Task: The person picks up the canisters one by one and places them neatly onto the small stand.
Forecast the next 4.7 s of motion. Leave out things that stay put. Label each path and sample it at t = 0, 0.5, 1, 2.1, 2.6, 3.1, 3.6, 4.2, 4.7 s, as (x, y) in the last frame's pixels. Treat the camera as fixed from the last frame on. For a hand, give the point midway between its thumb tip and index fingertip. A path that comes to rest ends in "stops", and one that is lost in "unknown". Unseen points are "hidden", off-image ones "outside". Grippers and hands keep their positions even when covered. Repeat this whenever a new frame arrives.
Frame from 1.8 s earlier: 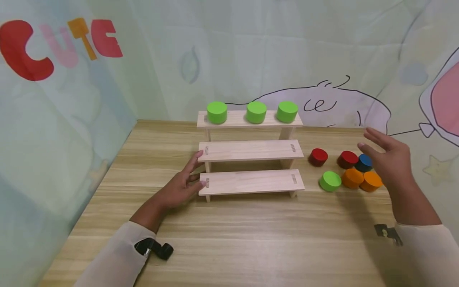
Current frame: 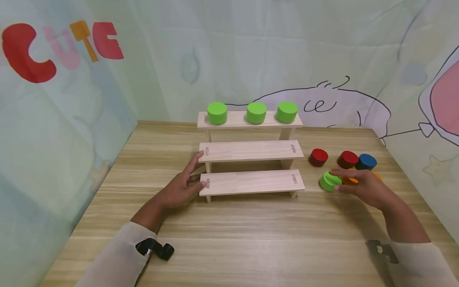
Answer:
green round canister: (330, 181) (330, 181) (330, 181) (330, 170) (331, 157) (318, 143) (300, 130) (260, 125) (237, 132)
right hand: (320, 179) (321, 183) (321, 183) (321, 172) (321, 160) (309, 145) (291, 132) (253, 127) (228, 133)

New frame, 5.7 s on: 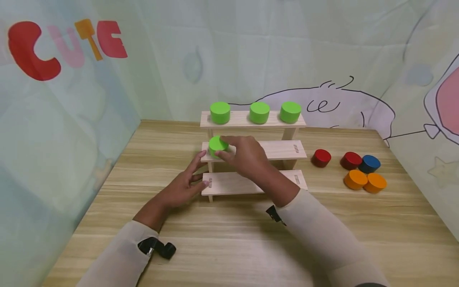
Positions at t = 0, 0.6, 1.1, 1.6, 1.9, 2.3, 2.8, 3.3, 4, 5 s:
right hand: (210, 146) (213, 145) (224, 148) (248, 152) (260, 149) (281, 148) (304, 154) (314, 160) (326, 163) (340, 173)

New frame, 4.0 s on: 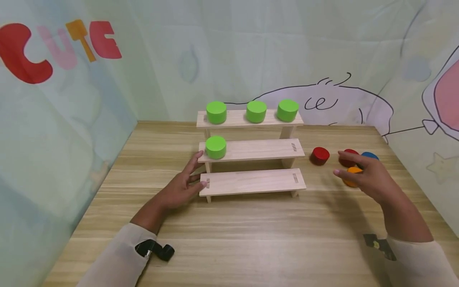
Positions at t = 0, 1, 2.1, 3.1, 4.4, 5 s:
orange round canister: (352, 176) (352, 177) (352, 176) (351, 166) (336, 151) (319, 145)
right hand: (325, 161) (338, 171) (342, 176) (339, 167) (327, 154) (310, 147)

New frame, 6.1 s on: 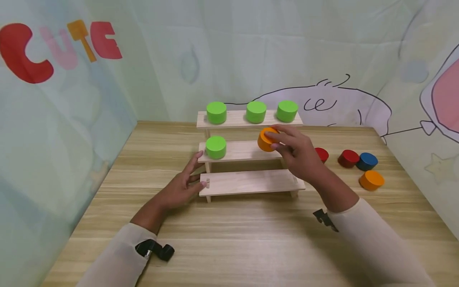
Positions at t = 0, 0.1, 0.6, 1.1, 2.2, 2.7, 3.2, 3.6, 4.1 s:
orange round canister: (269, 140) (267, 139) (257, 144) stops
right hand: (260, 141) (257, 141) (247, 145) (244, 145) (246, 143) (258, 143) (278, 142) (296, 142) (320, 145)

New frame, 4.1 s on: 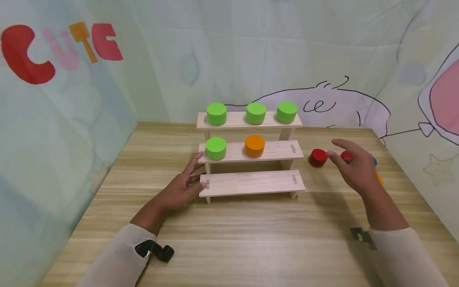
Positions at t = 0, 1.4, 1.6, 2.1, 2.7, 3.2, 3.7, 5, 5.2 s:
orange round canister: (379, 180) (379, 180) (379, 180) (370, 181) (370, 182) (371, 180) (370, 176) (360, 158) (354, 157)
right hand: (320, 146) (355, 167) (356, 170) (356, 178) (358, 181) (360, 179) (359, 172) (349, 156) (343, 154)

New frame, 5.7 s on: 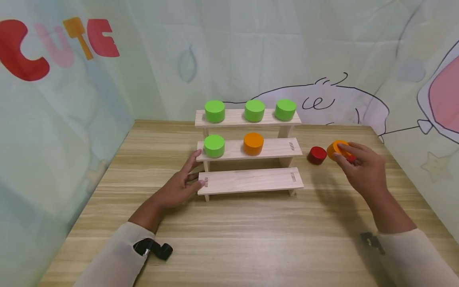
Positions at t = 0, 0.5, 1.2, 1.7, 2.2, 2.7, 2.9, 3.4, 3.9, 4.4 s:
orange round canister: (339, 151) (321, 145) (299, 142) (291, 142) stops
right hand: (326, 150) (309, 143) (286, 141) (279, 142) (278, 143) (278, 142) (280, 141) (294, 136) (310, 133) (319, 135)

